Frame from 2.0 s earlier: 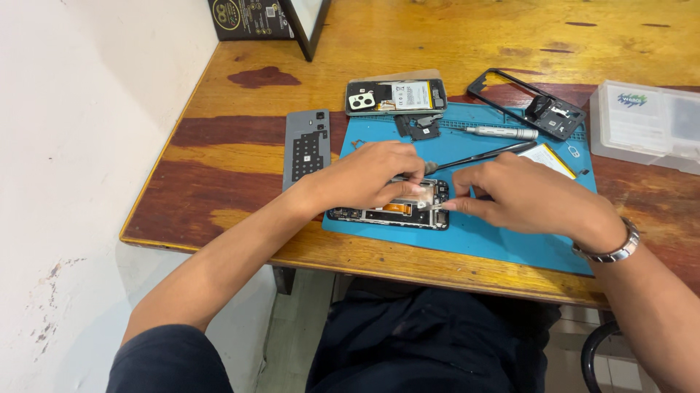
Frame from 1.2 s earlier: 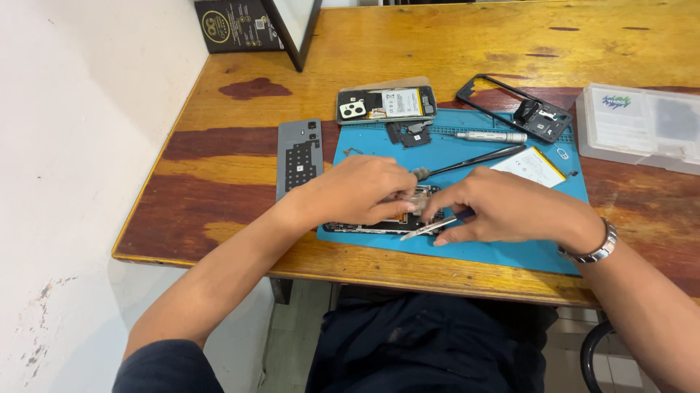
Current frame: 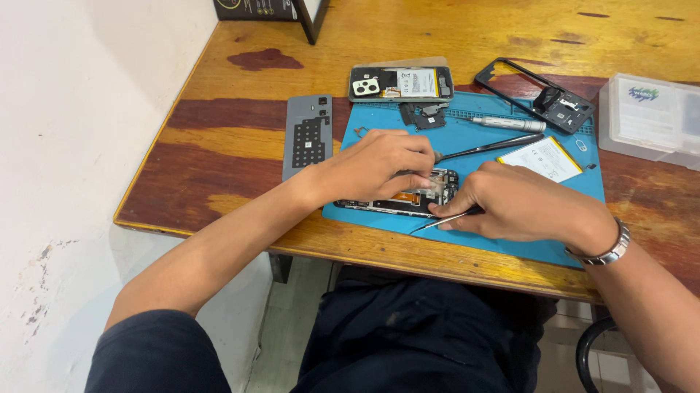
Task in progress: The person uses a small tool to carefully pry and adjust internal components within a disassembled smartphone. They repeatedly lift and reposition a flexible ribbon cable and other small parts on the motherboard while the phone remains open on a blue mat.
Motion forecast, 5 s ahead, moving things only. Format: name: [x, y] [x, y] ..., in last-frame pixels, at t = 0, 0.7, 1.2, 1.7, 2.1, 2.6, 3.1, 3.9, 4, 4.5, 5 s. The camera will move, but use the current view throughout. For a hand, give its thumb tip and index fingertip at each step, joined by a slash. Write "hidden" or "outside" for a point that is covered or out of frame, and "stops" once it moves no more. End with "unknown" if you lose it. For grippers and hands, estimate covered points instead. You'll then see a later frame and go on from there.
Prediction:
metal tweezers: [442, 221] [441, 219] [439, 219] [442, 219] [440, 220] [441, 221] [439, 221] [441, 209] [436, 207] [436, 194] [440, 191]
clear plastic adhesive film: [433, 186] [429, 183] [427, 181] [434, 182] [426, 179] [427, 182] [423, 180] [412, 185] [413, 184] [419, 184] [421, 181]
left hand: [429, 188]/[418, 176] [427, 182]/[417, 173] [423, 176]/[422, 170] [424, 187]/[422, 173] [423, 179]/[417, 173] [426, 184]/[415, 174] [424, 177]/[414, 170] [391, 208]/[396, 167] [393, 206]/[397, 171] [400, 197]/[396, 180] [403, 194]/[394, 182]
right hand: [443, 234]/[431, 216] [446, 232]/[429, 212] [445, 231]/[429, 214] [442, 230]/[429, 213] [441, 231]/[430, 213] [440, 233]/[426, 217] [439, 233]/[429, 216] [441, 225]/[442, 210] [441, 216]/[436, 205] [446, 204]/[447, 186] [449, 195]/[445, 181]

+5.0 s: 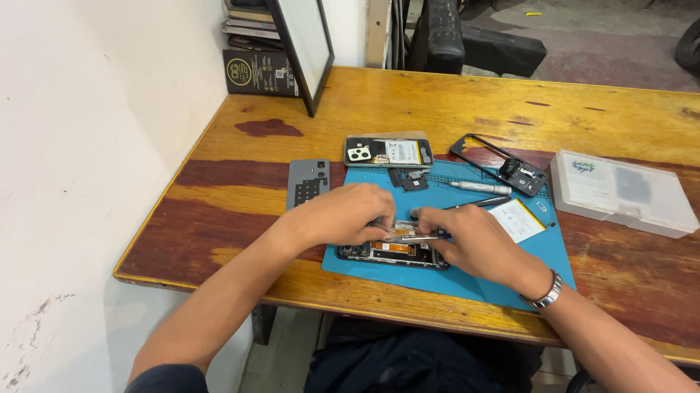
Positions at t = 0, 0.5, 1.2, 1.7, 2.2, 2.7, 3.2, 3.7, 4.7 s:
metal tweezers: [420, 238] [418, 238] [407, 240] [409, 236] [407, 234] [408, 232] [433, 215] [444, 209] [444, 205]
clear plastic adhesive film: [404, 229] [405, 229] [401, 228] [400, 226] [404, 227] [407, 225] [402, 222] [413, 228] [420, 223]
left hand: [387, 241]/[380, 230] [377, 226]/[377, 224] [370, 223]/[376, 222] [370, 222]/[375, 219] [391, 238]/[390, 222] [390, 217]/[386, 214] [395, 225]/[403, 200] [407, 238]/[403, 225] [416, 224]/[403, 217]
right hand: [428, 242]/[424, 229] [433, 243]/[426, 230] [430, 240]/[417, 220] [424, 238]/[418, 222] [412, 244]/[404, 220] [421, 229]/[415, 214] [419, 223]/[417, 223] [423, 227]/[434, 227] [438, 242]/[458, 243]

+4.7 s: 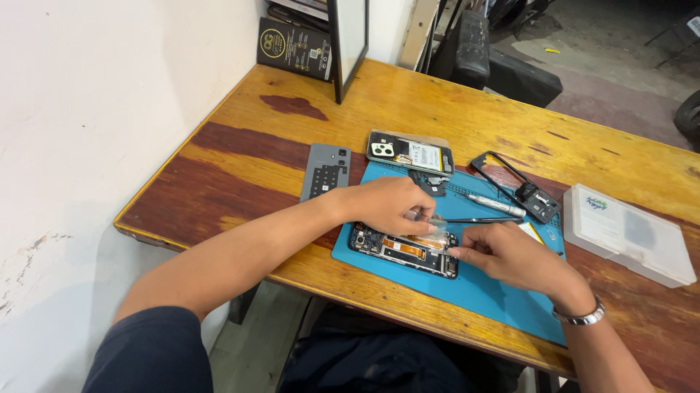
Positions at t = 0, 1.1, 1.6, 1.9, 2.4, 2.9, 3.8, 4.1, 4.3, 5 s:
right hand: [448, 255]/[467, 260] [447, 252]/[473, 259] [444, 252]/[472, 258] [440, 248]/[472, 257] [436, 252]/[467, 258] [432, 250]/[464, 257] stops

